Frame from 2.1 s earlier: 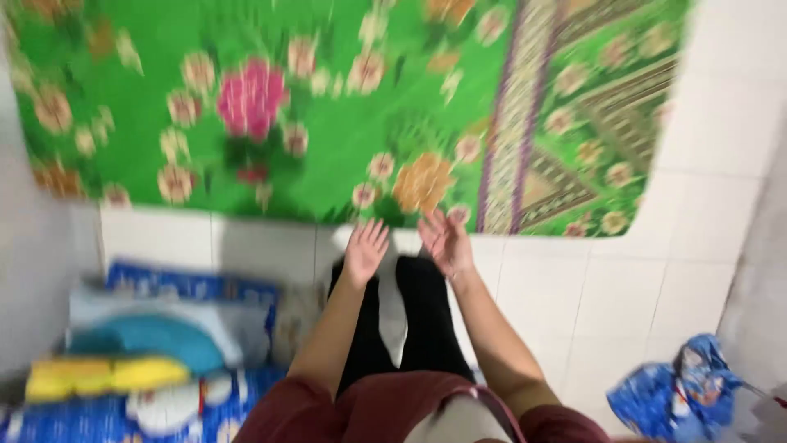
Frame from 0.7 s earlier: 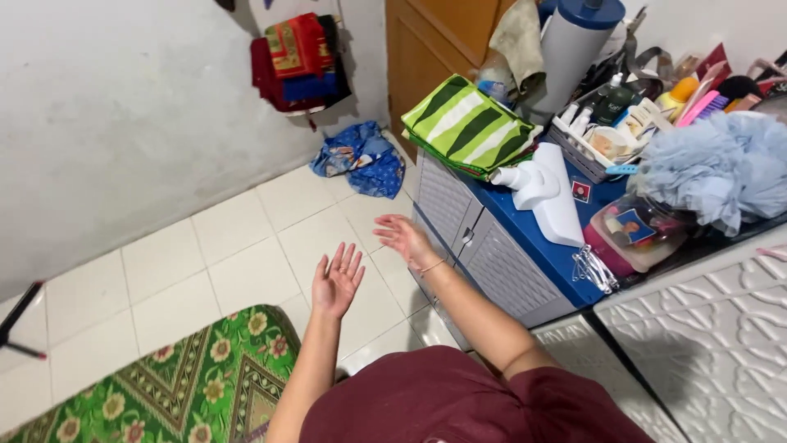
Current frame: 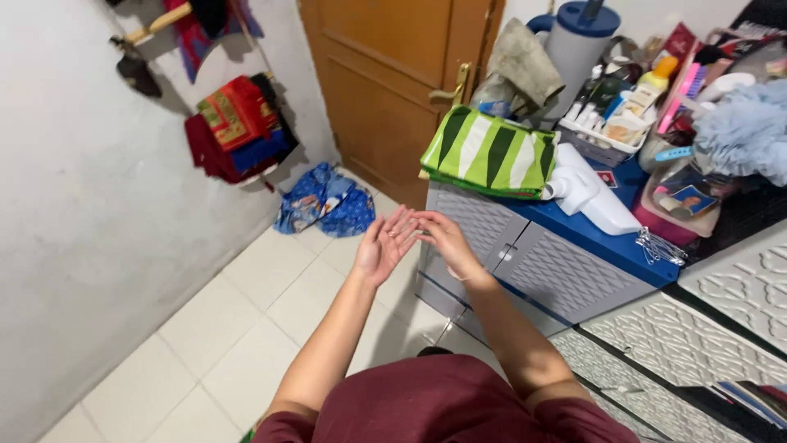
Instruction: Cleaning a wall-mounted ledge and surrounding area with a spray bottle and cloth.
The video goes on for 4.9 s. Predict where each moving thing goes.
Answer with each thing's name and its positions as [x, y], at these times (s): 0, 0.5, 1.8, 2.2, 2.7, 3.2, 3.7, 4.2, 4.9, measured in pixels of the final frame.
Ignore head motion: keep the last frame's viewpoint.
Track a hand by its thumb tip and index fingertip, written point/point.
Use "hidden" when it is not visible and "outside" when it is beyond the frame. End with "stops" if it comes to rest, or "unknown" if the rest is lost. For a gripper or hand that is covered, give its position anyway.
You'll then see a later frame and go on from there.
grey cleaning cloth: [520, 68] [532, 67] [393, 40] [178, 176] [29, 409] outside outside outside outside
clear spray bottle with blue nozzle: [494, 103] [494, 103] [401, 91] [180, 202] [47, 430] outside outside outside outside
left hand: [377, 216]/[402, 206] [463, 114]/[475, 112] [398, 57]/[381, 34] [192, 189]/[161, 177] [45, 425]/outside outside outside outside outside
right hand: [426, 220]/[415, 216] [529, 96]/[542, 80] [406, 57]/outside [201, 172]/[146, 134] [15, 400]/outside outside outside outside outside

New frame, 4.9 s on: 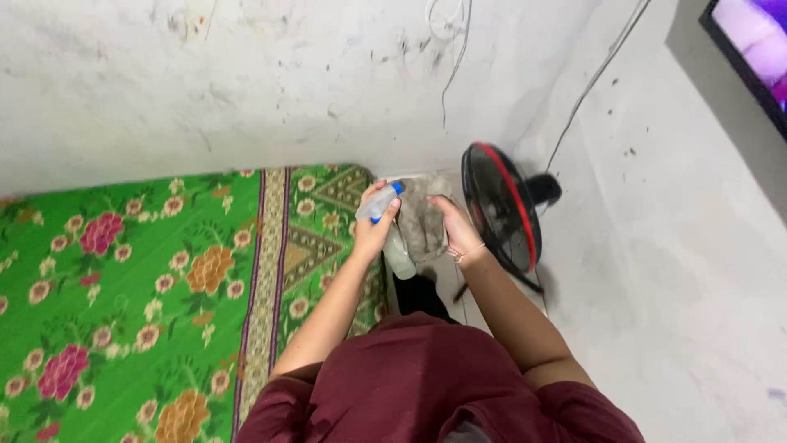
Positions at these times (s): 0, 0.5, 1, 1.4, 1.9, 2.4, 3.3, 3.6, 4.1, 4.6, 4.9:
grey cleaning cloth: [423, 219] [454, 74] outside outside outside outside outside outside [399, 90] [356, 117] [348, 120]
clear spray bottle with blue nozzle: [389, 225] [426, 66] outside outside outside outside outside outside [379, 68] [353, 96] [341, 102]
white chargers with cables: hidden outside outside outside outside outside outside outside [395, 53] [363, 105] [341, 107]
left hand: [398, 203]/[389, 191] [438, 51]/[430, 50] outside outside outside outside outside outside [396, 67]/[398, 65] [363, 101]/[362, 98] [354, 107]/[354, 104]
right hand: [432, 196]/[423, 196] [468, 52]/[461, 50] [488, 7]/outside outside outside outside outside outside [399, 69]/[394, 54] [366, 113]/[362, 120] [352, 98]/[342, 112]

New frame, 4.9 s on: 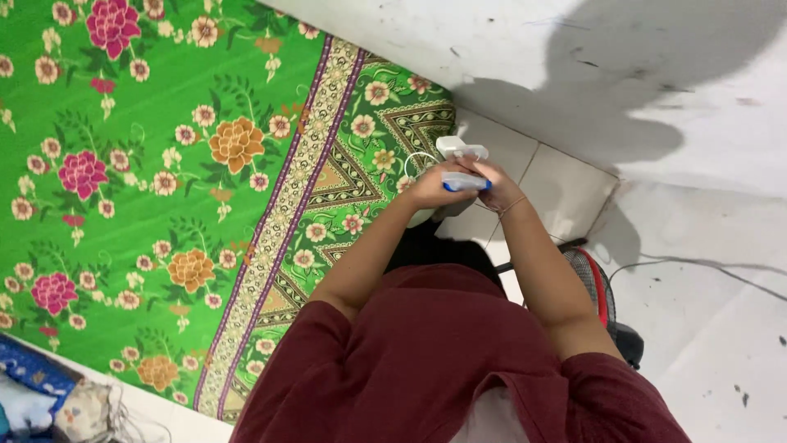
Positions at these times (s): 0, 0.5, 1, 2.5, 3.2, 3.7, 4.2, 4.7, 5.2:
grey cleaning cloth: [453, 208] [440, 155] [417, 118] [388, 120] [388, 118] [402, 112] [394, 124] [390, 105] [390, 99]
clear spray bottle with blue nozzle: [459, 183] [418, 165] [410, 144] hidden hidden [386, 119] stops
white chargers with cables: [460, 148] [436, 109] [409, 102] stops
left hand: [473, 196]/[478, 181] [435, 158]/[430, 147] [421, 139]/[415, 134] [390, 136]/[398, 130] [376, 136]/[369, 130] [401, 130]/[400, 126] [386, 116]/[382, 103] [389, 124]/[379, 113] [399, 114]/[389, 99]
right hand: [484, 146]/[455, 155] [434, 114]/[435, 122] [427, 113]/[426, 112] [382, 131]/[387, 104] [380, 135]/[388, 106] [409, 129]/[413, 105] [403, 135]/[406, 130] [407, 127]/[414, 116] [417, 121]/[422, 110]

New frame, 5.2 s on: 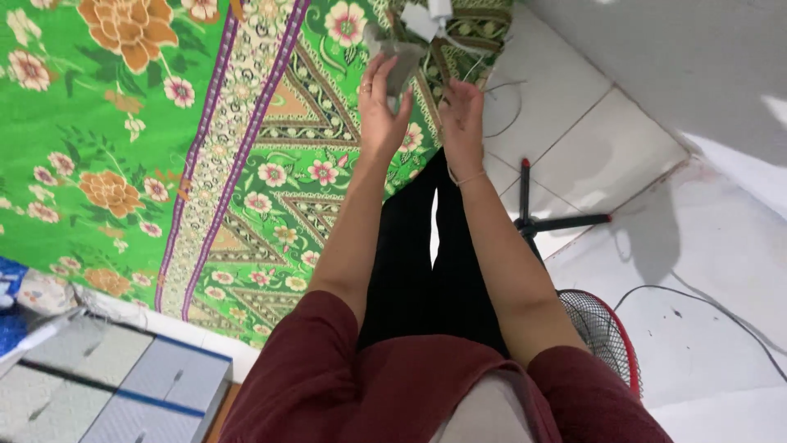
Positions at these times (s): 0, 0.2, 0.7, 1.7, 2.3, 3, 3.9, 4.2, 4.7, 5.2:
grey cleaning cloth: [396, 62] [383, 67] [354, 144] stops
miniature Eiffel Tower: hidden hidden hidden hidden hidden hidden [384, 71] [363, 33] [390, 27] [390, 27]
left hand: [410, 90]/[394, 57] [434, 98]/[419, 62] outside unknown
right hand: [441, 105]/[455, 81] [474, 119]/[492, 95] outside unknown

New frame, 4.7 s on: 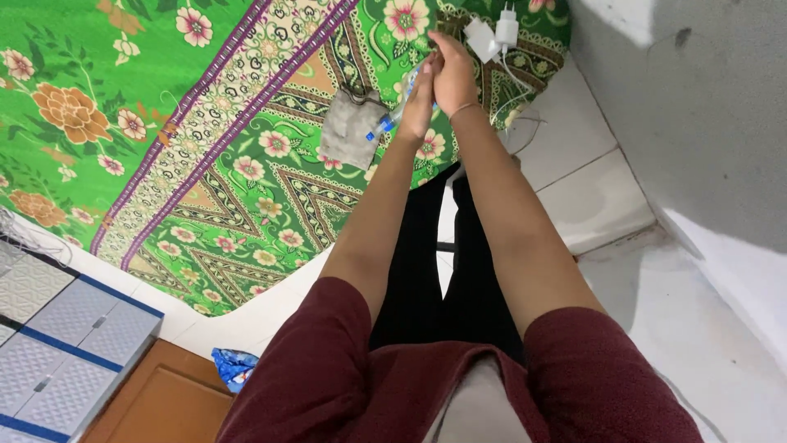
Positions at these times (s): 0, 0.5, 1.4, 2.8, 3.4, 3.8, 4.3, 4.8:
green plant in white square pot: outside outside outside hidden [619, 109] [545, 79] [524, 80] [500, 90]
left hand: [426, 66]/[435, 50] [448, 126]/[471, 110] outside unknown
right hand: [437, 55]/[430, 30] [495, 133]/[497, 115] outside unknown

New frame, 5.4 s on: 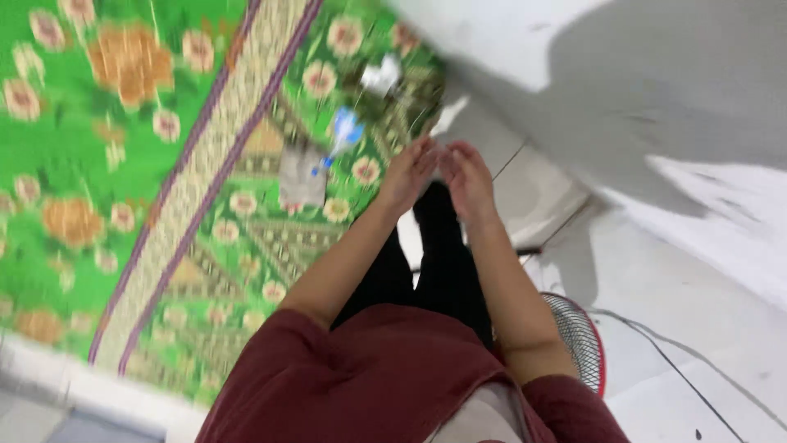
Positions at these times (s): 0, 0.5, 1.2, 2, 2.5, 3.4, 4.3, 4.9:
lavender plant in burlap-wrapped pot: outside outside hidden hidden outside [329, 113] [335, 87] [335, 87]
left hand: [414, 149]/[428, 138] outside outside unknown
right hand: [456, 158]/[456, 147] outside outside unknown

